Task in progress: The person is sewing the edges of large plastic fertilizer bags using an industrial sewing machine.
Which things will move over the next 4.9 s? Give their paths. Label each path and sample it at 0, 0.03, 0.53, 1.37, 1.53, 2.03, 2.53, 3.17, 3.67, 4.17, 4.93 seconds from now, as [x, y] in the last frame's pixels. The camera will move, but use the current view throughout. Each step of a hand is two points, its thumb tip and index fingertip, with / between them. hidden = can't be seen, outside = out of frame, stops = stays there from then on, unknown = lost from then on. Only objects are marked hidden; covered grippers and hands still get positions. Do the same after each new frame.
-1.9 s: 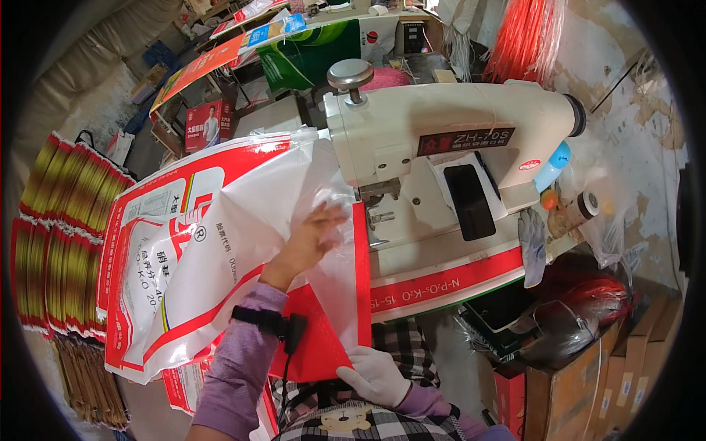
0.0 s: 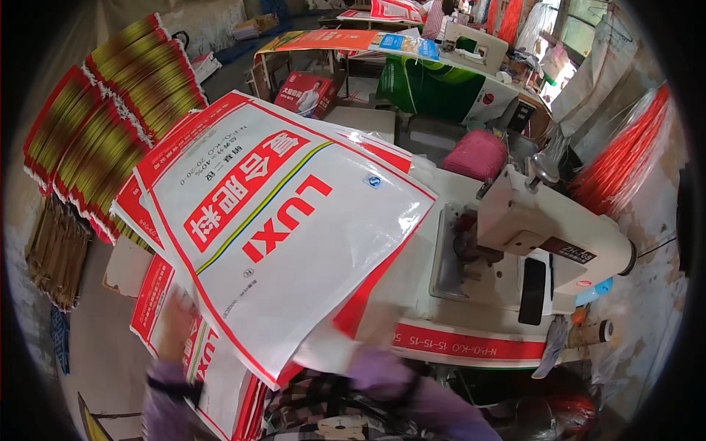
red and white LUXI fertilizer bag: [281, 220] [275, 218] [156, 274] [156, 333] [166, 337] stops
red and white LUXI fertilizer bag: [370, 289] [370, 289] [370, 289] [370, 289] [370, 289] [227, 211] [251, 210] [260, 209] [236, 221] [240, 244] [204, 249]
left hand: [184, 288]/[189, 272] [194, 298]/[203, 283] [198, 384]/[200, 384] outside/[230, 440] outside [368, 316]/[364, 307] [309, 267]/[302, 266] [303, 304]/[303, 296] [276, 360]/[271, 357] [192, 390]/[199, 380] [112, 288]/[122, 287]
right hand: [287, 341]/[279, 328] [270, 337]/[262, 324] [368, 273]/[386, 251] [286, 315]/[284, 314] [271, 315]/[269, 312] [345, 371]/[342, 366] [363, 292]/[365, 298] [314, 312]/[315, 305] [301, 338]/[298, 330] [408, 255]/[430, 245] [305, 313]/[289, 296]

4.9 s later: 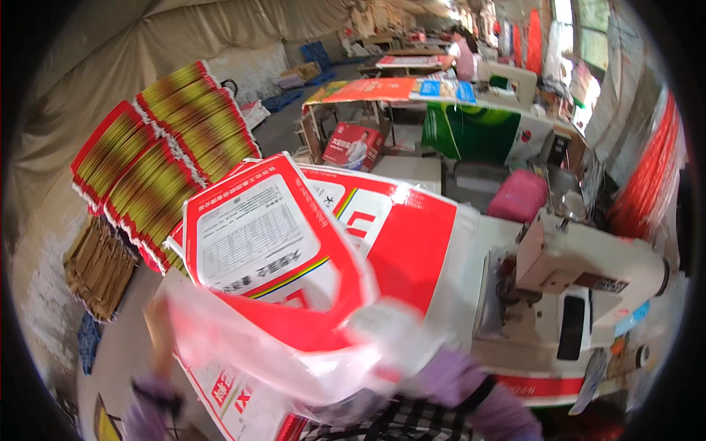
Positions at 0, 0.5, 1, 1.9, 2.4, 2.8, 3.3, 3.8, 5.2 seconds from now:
red and white LUXI fertilizer bag: [276, 281] [384, 298] [397, 301] [417, 227] [380, 279] [395, 277] [391, 302] [405, 288] [402, 289]
left hand: [172, 303]/[182, 304] [467, 249]/[474, 252] [477, 278]/[482, 282] [396, 285]/[425, 282] [401, 398]/[407, 396] [477, 392]/[488, 392] outside/[397, 435] [481, 277]/[474, 266] [429, 435]/[433, 431]
right hand: [369, 348]/[356, 331] [469, 431]/[475, 419] outside/[456, 437] [477, 348]/[481, 333] [460, 362]/[447, 345] [445, 371]/[454, 350] [439, 424]/[441, 407] [452, 392]/[480, 359] outside/[394, 428]

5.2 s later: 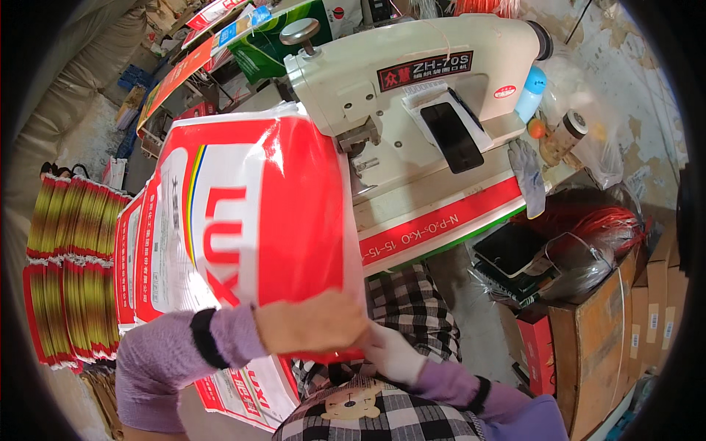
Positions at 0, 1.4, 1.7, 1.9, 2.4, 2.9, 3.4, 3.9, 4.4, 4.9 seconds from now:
red and white LUXI fertilizer bag: [254, 220] [243, 186] [224, 163] [210, 147] [231, 216] [206, 258] [203, 257] [211, 245] [211, 251] [230, 259]
left hand: [354, 331]/[355, 324] [96, 155]/[108, 140] [83, 114]/[91, 113] [25, 171]/[32, 179] [120, 256]/[122, 222] [294, 226]/[286, 194] [292, 216]/[290, 209] [340, 201]/[342, 184] [353, 187]/[336, 169] [352, 200]/[337, 177]
right hand: [360, 351]/[345, 339] [347, 211]/[355, 181] [330, 278]/[320, 248] [307, 264]/[301, 253] [319, 324]/[312, 310] [340, 257]/[355, 252] [342, 202]/[344, 196] [341, 198]/[342, 199] [352, 321]/[353, 313] [379, 303]/[386, 312]

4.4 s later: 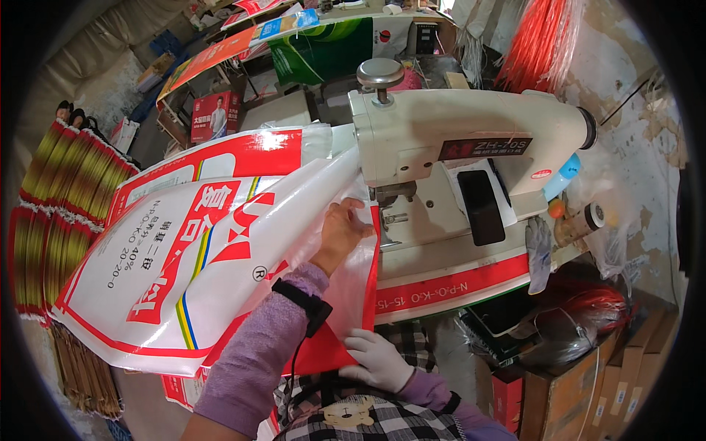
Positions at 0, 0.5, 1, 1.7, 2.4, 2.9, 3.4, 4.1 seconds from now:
red and white LUXI fertilizer bag: [215, 265] [234, 287] [248, 225] [176, 243] [153, 299] [164, 403] [185, 382] [169, 379]
left hand: [374, 231]/[360, 209] [375, 249]/[364, 222] [165, 333]/[162, 307] [226, 368]/[241, 357] [201, 413]/[205, 408] outside outside outside
right hand: [348, 364]/[351, 356] [378, 351]/[381, 359] [355, 321]/[356, 319] [248, 365]/[232, 356] [297, 264]/[297, 250] [290, 340]/[283, 335] [285, 313]/[285, 309] [317, 349]/[309, 341]

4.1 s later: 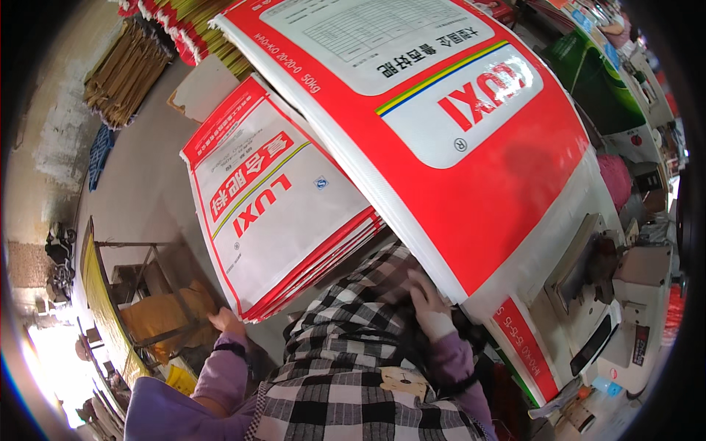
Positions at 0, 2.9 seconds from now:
red and white LUXI fertilizer bag: [441, 99] [422, 66]
left hand: [220, 306]/[215, 303] [502, 253]/[506, 241]
right hand: [412, 288]/[410, 272] [495, 329]/[495, 318]

